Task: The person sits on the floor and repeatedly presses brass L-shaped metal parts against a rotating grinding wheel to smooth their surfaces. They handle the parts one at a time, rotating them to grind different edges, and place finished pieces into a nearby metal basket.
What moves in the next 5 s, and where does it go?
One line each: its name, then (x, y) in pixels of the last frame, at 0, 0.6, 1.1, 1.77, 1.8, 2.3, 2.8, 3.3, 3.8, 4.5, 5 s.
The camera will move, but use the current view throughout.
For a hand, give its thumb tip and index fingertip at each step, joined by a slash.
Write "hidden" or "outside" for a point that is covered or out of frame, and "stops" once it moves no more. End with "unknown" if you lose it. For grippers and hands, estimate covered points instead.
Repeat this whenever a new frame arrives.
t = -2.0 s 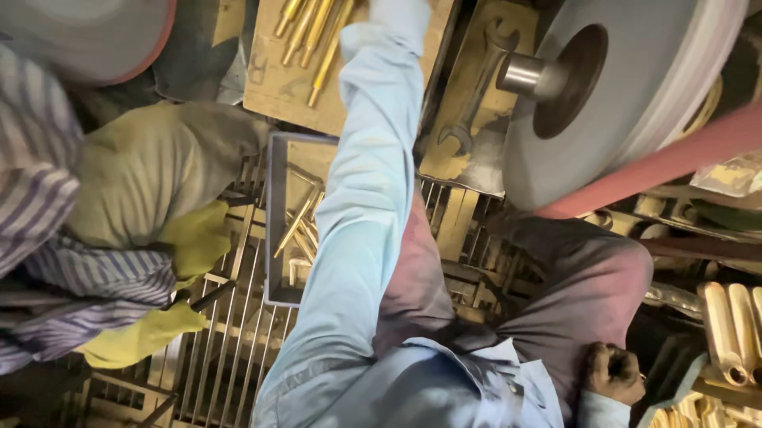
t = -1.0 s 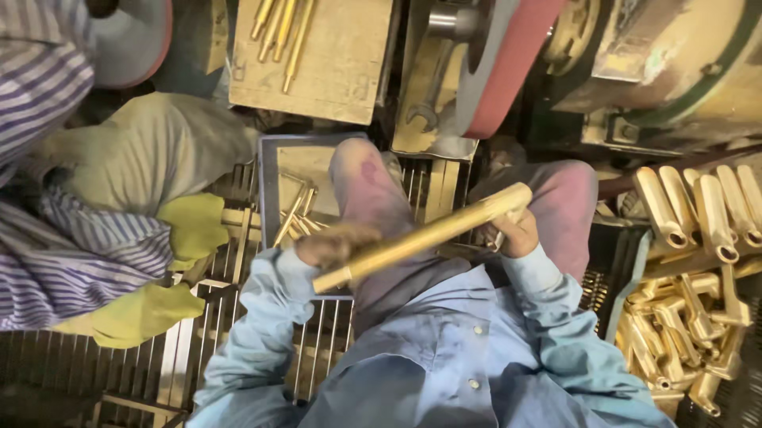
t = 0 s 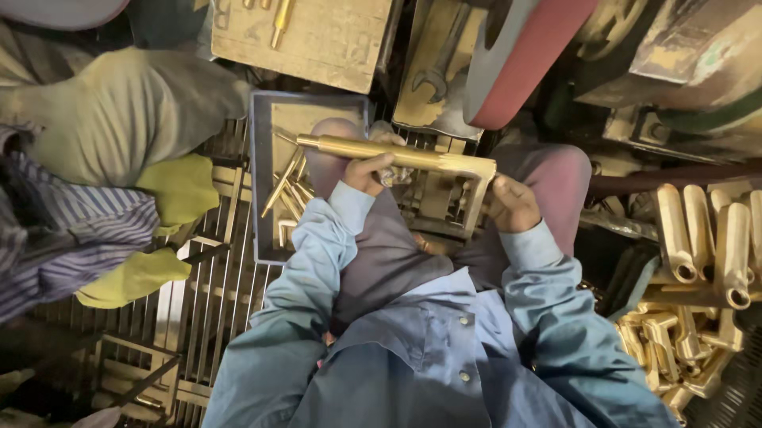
L-shaped brass faucet spout: (411, 157) (416, 142) (417, 149) (419, 152) (418, 150) (424, 145) (426, 149) (429, 148) (428, 167) (444, 143) (439, 151)
small gray rag pad: (394, 176) (399, 159) (403, 167) (399, 173) (398, 169) (408, 164) (404, 169) (411, 166) (409, 190) (418, 163) (419, 168)
left hand: (391, 156)/(399, 143) (401, 142)/(405, 128) (407, 136)/(410, 140) (406, 156)/(410, 139) (406, 153)/(410, 136) (411, 140)/(414, 139) (411, 145)/(416, 134) (419, 137)/(423, 142) (418, 171)/(421, 152) (427, 141)/(430, 130) (429, 140)/(434, 152)
right hand: (500, 182)/(477, 174) (494, 156)/(479, 152) (486, 165)/(475, 167) (471, 219)/(475, 188) (472, 218)/(476, 187) (472, 206)/(472, 188) (471, 206)/(477, 180) (481, 193)/(477, 186) (540, 227)/(573, 194) (525, 156)/(514, 155) (509, 165)/(500, 167)

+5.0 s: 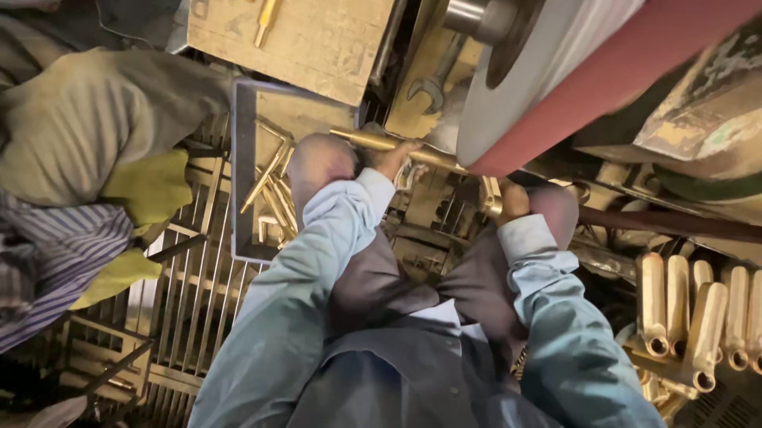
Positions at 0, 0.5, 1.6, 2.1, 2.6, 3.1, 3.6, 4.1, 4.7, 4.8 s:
L-shaped brass faucet spout: (431, 157) (439, 164) (484, 200) (489, 211) (526, 183) (515, 183) (521, 192) (514, 181) (512, 183) (507, 174)
small gray rag pad: (408, 174) (413, 182) (324, 189) (406, 174) (450, 160) (444, 176) (439, 193) hidden hidden hidden
left hand: (421, 146)/(425, 157) (426, 162)/(429, 152) (349, 194)/(320, 168) (405, 195)/(409, 168) (462, 170)/(468, 163) (459, 161)/(463, 163) (449, 180)/(457, 179) (454, 158)/(459, 164) (454, 154)/(459, 162) (450, 146)/(457, 151)
right hand: (500, 177)/(490, 179) (513, 190)/(504, 189) (484, 253)/(501, 223) (506, 238)/(528, 208) (524, 198)/(553, 183) (511, 192)/(538, 186) (513, 206)/(551, 197) (506, 191)/(534, 185) (500, 191)/(529, 178) (496, 183)/(517, 170)

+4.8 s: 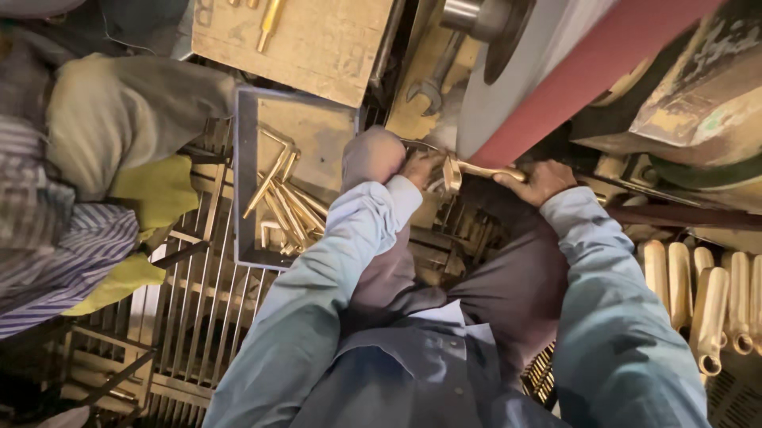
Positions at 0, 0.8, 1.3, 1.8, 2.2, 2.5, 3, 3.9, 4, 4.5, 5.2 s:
L-shaped brass faucet spout: (506, 174) (504, 176) (486, 199) (498, 204) (516, 216) (526, 207) (532, 189) (521, 182) (513, 182) (491, 181) (505, 193)
small gray rag pad: hidden hidden (420, 178) (377, 176) (343, 174) (349, 197) (441, 168) (434, 162) (429, 164) (414, 172) (404, 178)
left hand: (449, 148)/(456, 152) (442, 152)/(444, 162) (427, 165)/(434, 168) (429, 168)/(435, 170) (365, 184)/(357, 170) (372, 203)/(353, 175) (445, 150)/(456, 151) (436, 136)/(444, 143) (434, 136)/(441, 144) (423, 151)/(425, 162) (419, 191)/(423, 174)
right hand: (496, 182)/(516, 169) (495, 189)/(516, 171) (478, 216)/(499, 198) (524, 229)/(537, 207) (546, 225)/(550, 215) (569, 225)/(569, 214) (558, 201)/(566, 194) (544, 188)/(555, 181) (538, 187)/(547, 184) (520, 179)/(518, 182) (526, 200)/(531, 186)

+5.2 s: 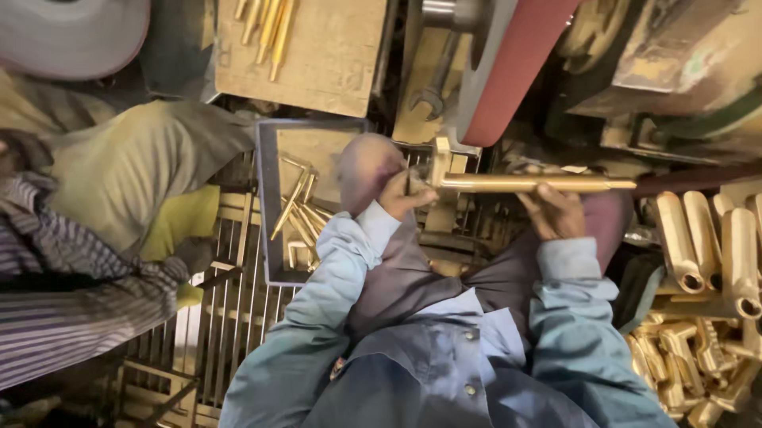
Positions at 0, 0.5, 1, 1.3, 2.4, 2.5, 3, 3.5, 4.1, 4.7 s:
L-shaped brass faucet spout: (518, 183) (530, 168) (518, 174) (514, 175) (506, 177) (503, 179) (516, 178) (506, 172) (486, 175) (431, 200)
small gray rag pad: (417, 182) (435, 153) (432, 163) (435, 177) hidden hidden (420, 169) (419, 158) (421, 203) (416, 181)
left hand: (432, 193)/(435, 177) (450, 162)/(447, 143) (445, 163)/(446, 166) (435, 160)/(444, 169) (439, 165)/(438, 170) (437, 162)/(437, 168) (434, 187)/(431, 155) (435, 166)/(434, 157) (428, 176)/(434, 178) (433, 192)/(426, 176)
right hand: (541, 187)/(544, 174) (551, 180)/(565, 164) (544, 172)/(544, 174) (531, 165)/(528, 169) (525, 178)/(528, 172) (524, 174)/(523, 171) (535, 190)/(549, 175) (522, 177)/(528, 165) (510, 170)/(506, 169) (480, 255)/(498, 224)

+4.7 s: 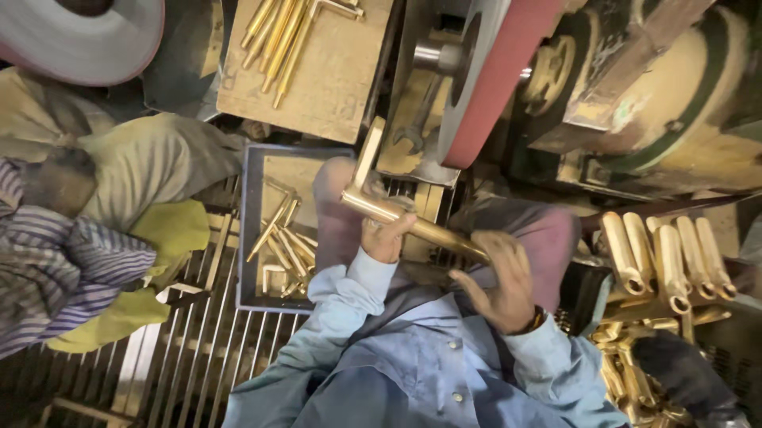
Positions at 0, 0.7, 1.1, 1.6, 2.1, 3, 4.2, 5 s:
L-shaped brass faucet spout: (411, 222) (568, 142) (639, 6) (556, 99) outside (608, 21) (473, 188) (478, 276)
small gray rag pad: (396, 206) (442, 138) outside outside outside (484, 27) hidden (391, 207)
left hand: (412, 217)/(405, 202) (460, 156)/(448, 113) (509, 22)/outside (487, 76)/(460, 66) outside (491, 33)/outside (428, 153)/(413, 147) (400, 211)/(398, 201)
right hand: (455, 272)/(472, 243) (619, 151)/(632, 126) (659, 46)/(681, 27) (612, 124)/(621, 121) (668, 46)/(693, 10) (645, 61)/(671, 21) (516, 199)/(510, 215) (491, 359)/(472, 334)

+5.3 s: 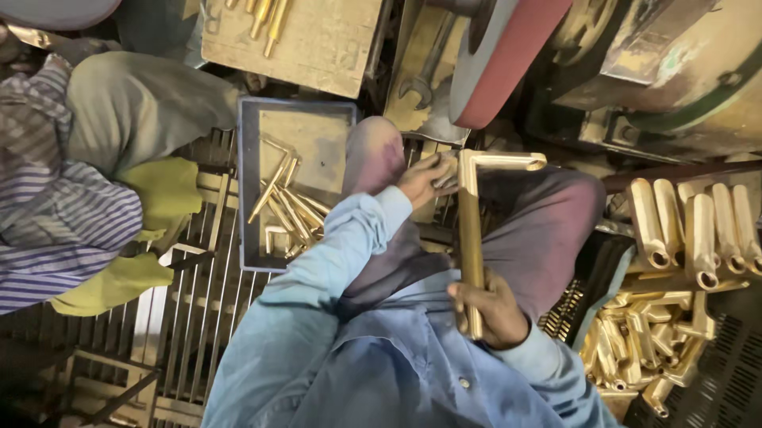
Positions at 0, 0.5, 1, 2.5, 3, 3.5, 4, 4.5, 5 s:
L-shaped brass faucet spout: (470, 226) (469, 189) (466, 211) (468, 223) (469, 202) (465, 191) (467, 184) (467, 184) (471, 208)
small gray rag pad: (446, 174) (442, 171) (440, 186) (431, 189) hidden hidden hidden hidden hidden
left hand: (448, 163)/(456, 157) (444, 154)/(450, 148) (444, 169)/(447, 167) (442, 193)/(445, 178) (429, 158)/(424, 147) (432, 151)/(423, 149) (431, 165)/(427, 161) (435, 186)/(432, 169) (449, 197)/(446, 178)
right hand: (453, 289)/(451, 267) (462, 211)/(461, 214) (465, 233)/(459, 224) (505, 282)/(475, 272) (477, 239)/(464, 234) (473, 204)/(467, 205) (468, 201)/(476, 212) (477, 212)/(482, 219) (470, 250)/(468, 247)

